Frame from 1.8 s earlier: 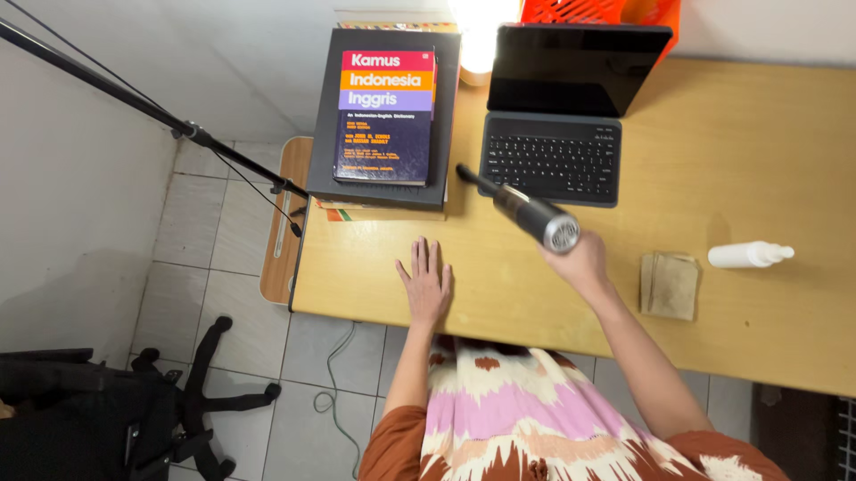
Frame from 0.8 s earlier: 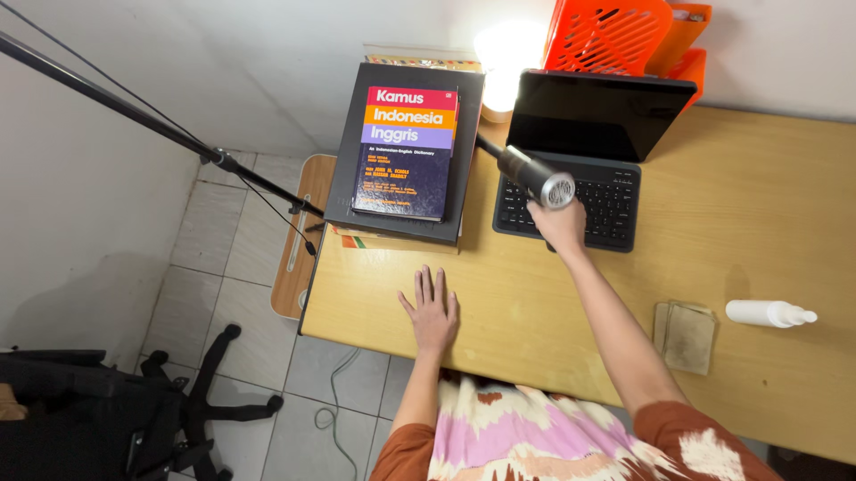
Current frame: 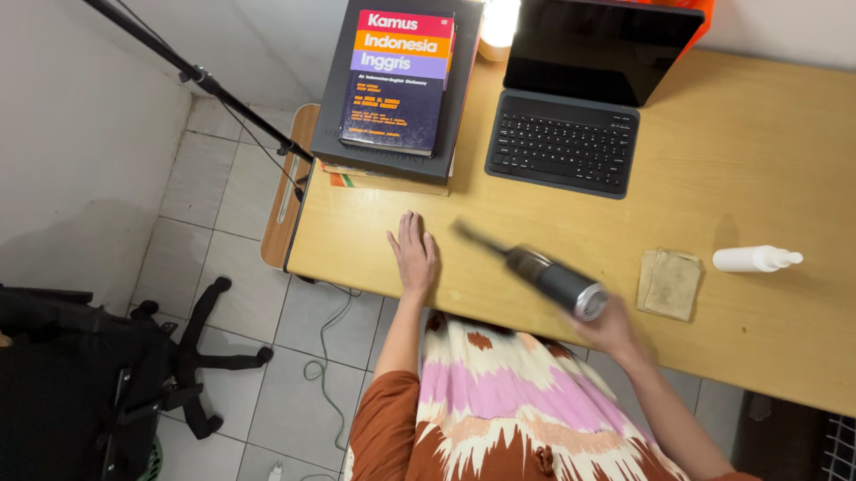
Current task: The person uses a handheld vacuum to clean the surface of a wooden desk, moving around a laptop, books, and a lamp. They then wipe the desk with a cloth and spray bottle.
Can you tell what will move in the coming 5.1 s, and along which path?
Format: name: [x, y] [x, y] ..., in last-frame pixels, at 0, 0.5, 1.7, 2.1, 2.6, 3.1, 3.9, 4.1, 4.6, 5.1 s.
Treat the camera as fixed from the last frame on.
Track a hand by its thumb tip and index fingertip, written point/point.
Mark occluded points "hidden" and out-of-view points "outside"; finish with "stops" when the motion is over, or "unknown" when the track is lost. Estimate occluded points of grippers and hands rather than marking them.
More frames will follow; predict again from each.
black handheld vacuum: [548, 277] [478, 235] [631, 309] [673, 319] [669, 325] [706, 300] [778, 193] [775, 202] [806, 189] [781, 177]
left hand: [426, 233]/[415, 213] [323, 238]/[317, 222] [438, 240]/[437, 212] [454, 247]/[452, 218] [462, 243]/[454, 216] [474, 249]/[466, 219] [480, 241]/[474, 209] [484, 234]/[477, 205] [588, 252]/[593, 225] [633, 255]/[634, 225]
right hand: [563, 315]/[580, 302] [492, 266]/[506, 258] [618, 341]/[635, 336] [662, 350]/[670, 352] [672, 357]/[680, 356] [695, 333]/[707, 347] [750, 225]/[767, 235] [772, 238]/[798, 240] [820, 222]/[827, 225] [795, 209]/[804, 211]

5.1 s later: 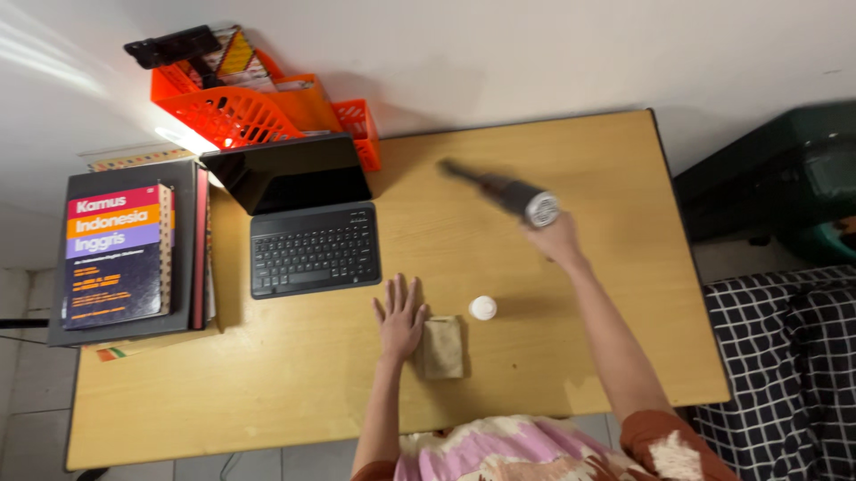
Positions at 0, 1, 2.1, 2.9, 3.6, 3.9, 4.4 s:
black handheld vacuum: [511, 196] [628, 320] [576, 394] [538, 309] [149, 235] stops
left hand: [423, 306]/[415, 279] [407, 314]/[405, 287] [360, 379]/[356, 354] [294, 325]/[290, 310] [215, 234]/[209, 218] [138, 248]/[102, 233] [76, 276]/[59, 290]
right hand: [525, 223]/[535, 220] [629, 328]/[637, 332] [615, 329]/[611, 339] [579, 309]/[596, 326] [423, 243]/[428, 230] [303, 262]/[303, 262] [156, 271]/[202, 254]

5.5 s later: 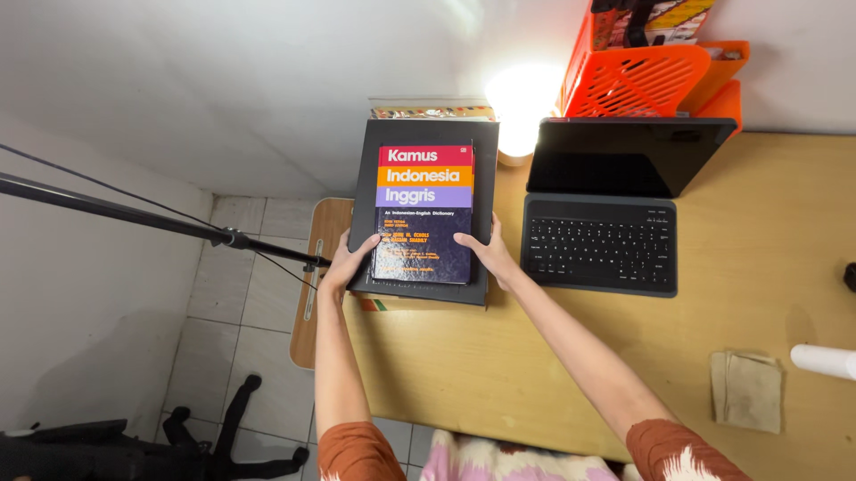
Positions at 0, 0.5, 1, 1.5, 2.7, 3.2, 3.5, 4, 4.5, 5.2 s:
black handheld vacuum: [851, 278] [851, 278] [851, 278] [851, 278] [851, 278] [851, 278] outside outside [654, 332] [458, 220]
stack of books and folders topped by a dictionary: [424, 212] [424, 234] [450, 314] [479, 358] [527, 369] [577, 385] [605, 409] stops
left hand: [377, 239]/[354, 230] [382, 272]/[353, 266] [432, 370]/[397, 369] [364, 368]/[363, 361] [448, 350]/[408, 322] [491, 362]/[445, 344] [547, 347]/[525, 305] [548, 348]/[536, 315] [454, 315]/[440, 293] [456, 313]/[429, 259]
right hand: [456, 238]/[488, 212] [461, 257]/[488, 224] [502, 318]/[506, 275] [626, 357]/[623, 339] [649, 373]/[640, 362] [738, 426]/[720, 429] outside outside [641, 315]/[652, 302] [502, 231]/[513, 224]

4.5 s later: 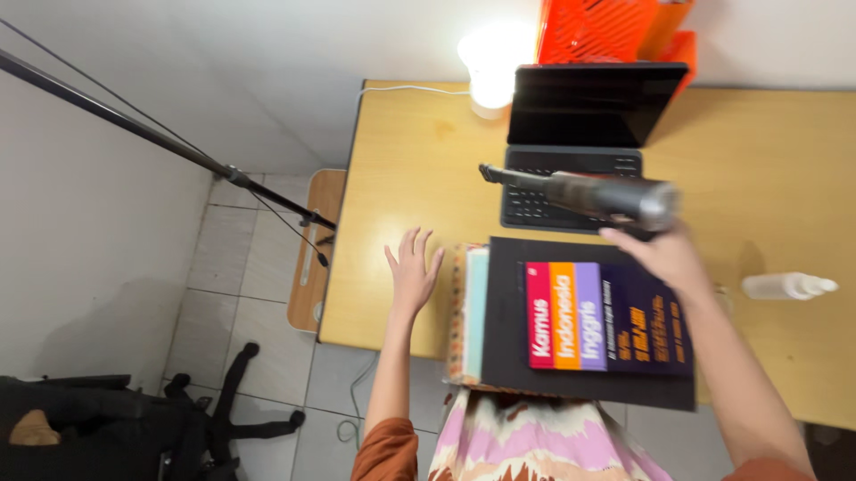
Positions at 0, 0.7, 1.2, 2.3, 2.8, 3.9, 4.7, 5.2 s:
black handheld vacuum: [602, 198] [423, 122] [379, 92] [457, 205] [402, 194] [424, 214] [432, 113] [381, 76]
left hand: [441, 252]/[428, 233] [444, 257]/[419, 209] [444, 262]/[420, 211] [356, 250]/[335, 227] [327, 248]/[333, 242] [373, 254]/[349, 234] [424, 230]/[400, 197] [429, 227]/[404, 193]
right hand: [609, 237]/[620, 227] [485, 171]/[496, 166] [442, 141]/[454, 137] [536, 241]/[547, 225] [486, 232]/[499, 225] [522, 252]/[532, 234] [487, 193]/[504, 186] [440, 154]/[451, 138]

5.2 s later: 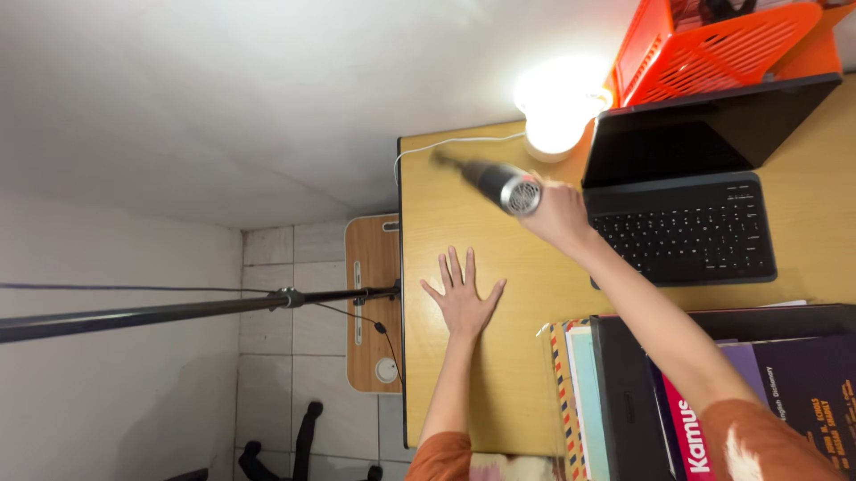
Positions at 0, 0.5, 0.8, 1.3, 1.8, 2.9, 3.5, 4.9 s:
black handheld vacuum: [498, 184] [476, 214] [479, 227] [520, 222] [535, 343] [638, 266] [636, 227] [570, 169]
small glowing white lamp: [556, 120] [556, 120] [556, 120] [556, 120] [556, 120] [556, 120] [518, 150] [492, 181]
left hand: [504, 284]/[469, 251] [495, 278]/[473, 249] [485, 277]/[474, 252] [439, 303]/[425, 284] [401, 326]/[396, 310] [515, 180]/[508, 143] [487, 143]/[490, 129] [481, 194]/[484, 151]
right hand: [515, 212]/[523, 189] [503, 227]/[516, 216] [505, 239]/[516, 229] [540, 252]/[553, 238] [568, 361]/[578, 345] [666, 299]/[684, 278] [650, 266]/[674, 254] [595, 194]/[605, 176]

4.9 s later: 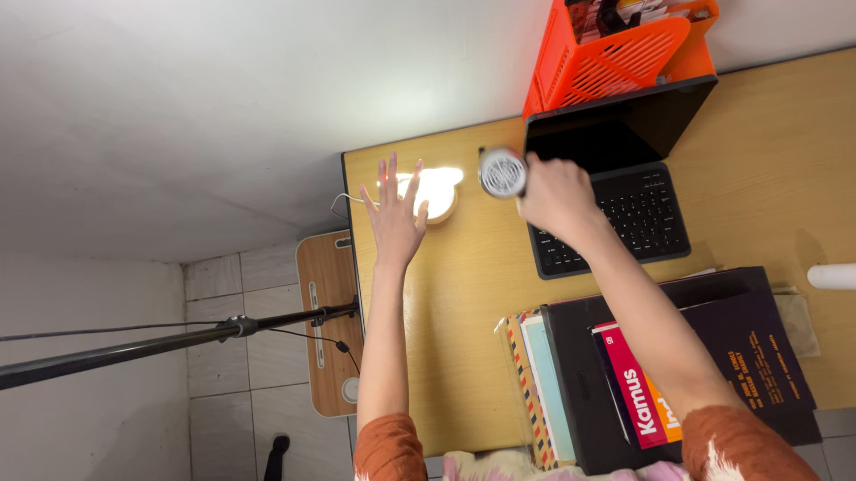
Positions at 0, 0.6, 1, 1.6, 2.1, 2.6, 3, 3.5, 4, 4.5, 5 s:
black handheld vacuum: [502, 171] [541, 229] [536, 230] [611, 270] [601, 279] outside outside outside outside outside outside
stack of books and folders topped by a dictionary: [671, 373] [671, 373] [671, 373] [671, 373] [671, 373] [671, 373] [671, 373] [671, 373] [671, 373] [641, 351] [644, 341]
small glowing white lamp: [431, 194] [431, 194] [431, 194] [462, 148] [475, 128] stops
left hand: [424, 203]/[420, 163] [414, 202]/[416, 158] [437, 231]/[370, 212] [473, 175]/[435, 157] [476, 183]/[452, 162] [509, 238]/[502, 219] [635, 276]/[616, 248] [679, 308]/[659, 285] [602, 350]/[580, 331] [489, 399]/[473, 395] [504, 369]/[485, 376]
right hand: [527, 193]/[533, 174] [562, 253]/[574, 228] [556, 258]/[568, 226] [631, 308]/[646, 299] [623, 315]/[633, 298] outside outside outside outside [755, 317]/[731, 306] [742, 322]/[712, 312]

